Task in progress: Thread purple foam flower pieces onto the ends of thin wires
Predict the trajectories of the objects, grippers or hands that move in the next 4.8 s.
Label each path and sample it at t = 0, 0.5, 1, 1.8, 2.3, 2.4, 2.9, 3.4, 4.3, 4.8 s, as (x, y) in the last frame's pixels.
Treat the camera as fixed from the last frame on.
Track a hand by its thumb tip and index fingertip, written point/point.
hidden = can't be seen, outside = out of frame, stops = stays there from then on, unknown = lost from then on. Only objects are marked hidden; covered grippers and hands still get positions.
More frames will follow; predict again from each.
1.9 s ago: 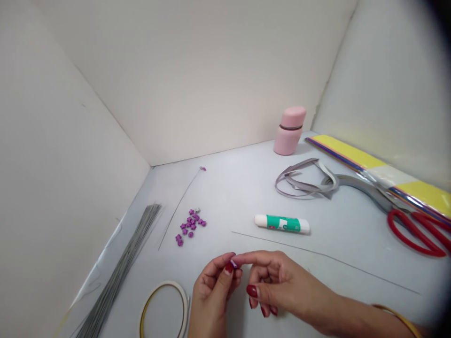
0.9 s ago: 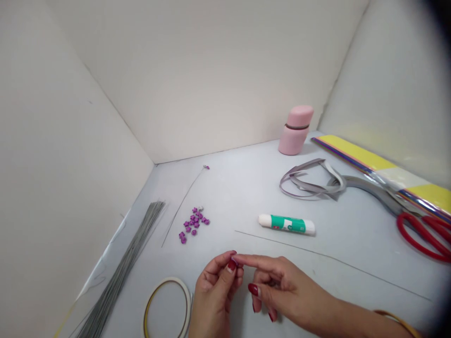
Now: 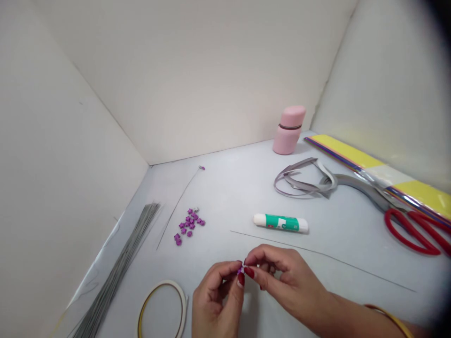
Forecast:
left hand: (247, 274)/(243, 266) (240, 268)/(242, 269) (241, 268)/(242, 267) (251, 276)/(245, 267) (246, 275)/(245, 270) (246, 274)/(245, 269) (246, 272)/(245, 269) (244, 270)/(244, 264) (242, 274)/(239, 267) (242, 276)/(241, 271)
right hand: (248, 267)/(248, 274) (259, 286)/(253, 298) (250, 275)/(250, 283) (250, 273)/(252, 281) (244, 264)/(250, 271) (245, 262)/(250, 272) (244, 262)/(249, 274) (244, 263)/(248, 271) (248, 268)/(244, 275) (247, 273)/(246, 283)

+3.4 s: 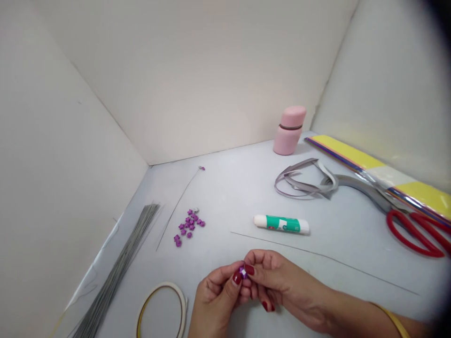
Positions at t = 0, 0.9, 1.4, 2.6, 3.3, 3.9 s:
right hand: (245, 266)/(249, 274) (249, 271)/(245, 278) (248, 275)/(246, 286) (246, 275)/(251, 286) (244, 274)/(251, 279) (244, 272)/(251, 274)

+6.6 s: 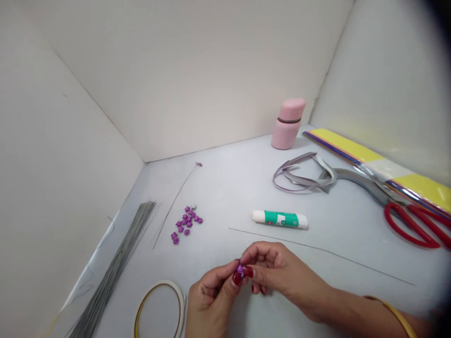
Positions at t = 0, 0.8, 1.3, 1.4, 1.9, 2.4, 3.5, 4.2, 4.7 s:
right hand: (242, 269)/(243, 267) (243, 269)/(245, 268) (243, 269)/(245, 269) (243, 269)/(245, 268) (242, 269)/(244, 268) (242, 270)/(244, 269) (247, 273)/(246, 282) (247, 271)/(246, 284) (246, 273)/(249, 286)

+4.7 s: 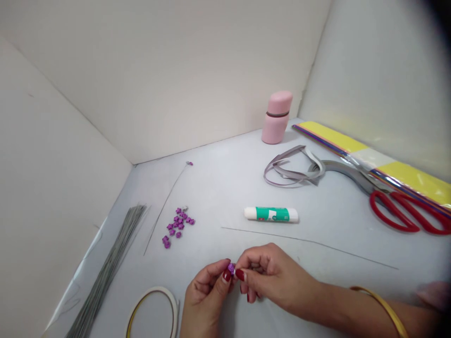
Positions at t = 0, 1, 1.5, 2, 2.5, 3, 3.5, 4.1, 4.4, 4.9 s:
right hand: (237, 273)/(241, 286) (237, 272)/(238, 286) (242, 277)/(242, 291) (245, 282)/(243, 291) (240, 279)/(241, 291) (235, 275)/(237, 288) (235, 276)/(237, 289) (236, 274)/(237, 287) (236, 275)/(236, 288) (234, 271)/(234, 284)

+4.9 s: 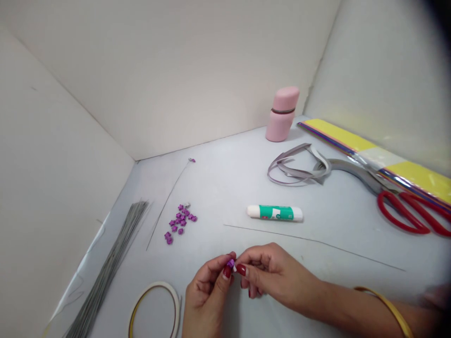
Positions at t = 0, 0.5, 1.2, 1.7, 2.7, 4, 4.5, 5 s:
purple foam flower piece: (231, 264) (234, 265) (232, 269) (238, 275) (238, 271) (236, 270) (218, 261) (216, 263)
thin bare wire: (314, 240) (314, 240) (314, 240) (314, 240) (314, 240) (314, 240) (316, 241) (311, 252)
left hand: (231, 266)/(230, 257) (235, 268)/(232, 257) (233, 266)/(233, 263) (234, 270)/(232, 265) (237, 277)/(241, 269) (237, 276)/(235, 257) (223, 265)/(222, 258) (218, 263)/(213, 257)
right hand: (237, 268)/(237, 281) (240, 267)/(243, 280) (237, 265)/(236, 271) (237, 268)/(240, 276) (236, 268)/(237, 272) (241, 272)/(242, 258) (249, 238)/(246, 241) (256, 230)/(252, 237)

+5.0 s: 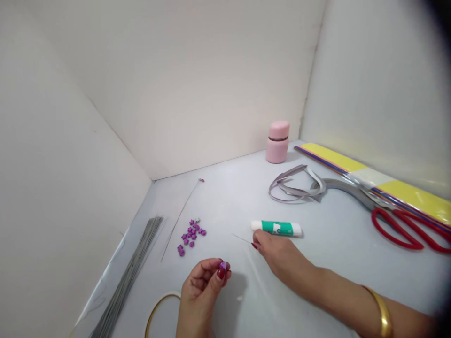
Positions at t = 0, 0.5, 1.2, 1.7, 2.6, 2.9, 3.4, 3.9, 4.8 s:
purple foam flower piece: (224, 267) (226, 270) (231, 273) (234, 276) (236, 276) (236, 276) (237, 276) stops
thin bare wire: (314, 268) (315, 285) (322, 269) (323, 269) (327, 250) (319, 255) (316, 257) stops
left hand: (226, 266)/(221, 263) (228, 270)/(222, 265) (233, 274)/(228, 269) (236, 275)/(232, 270) (238, 276)/(233, 271) (238, 275)/(233, 271) (239, 276)/(235, 272) (239, 277)/(235, 273) (242, 282)/(239, 277)
right hand: (259, 242)/(256, 249) (257, 274)/(249, 284) (267, 273)/(248, 276) (268, 276)/(251, 280) (275, 269)/(258, 268) (268, 274)/(260, 286) (265, 279)/(255, 288) (265, 277)/(254, 285) (265, 278)/(262, 292)

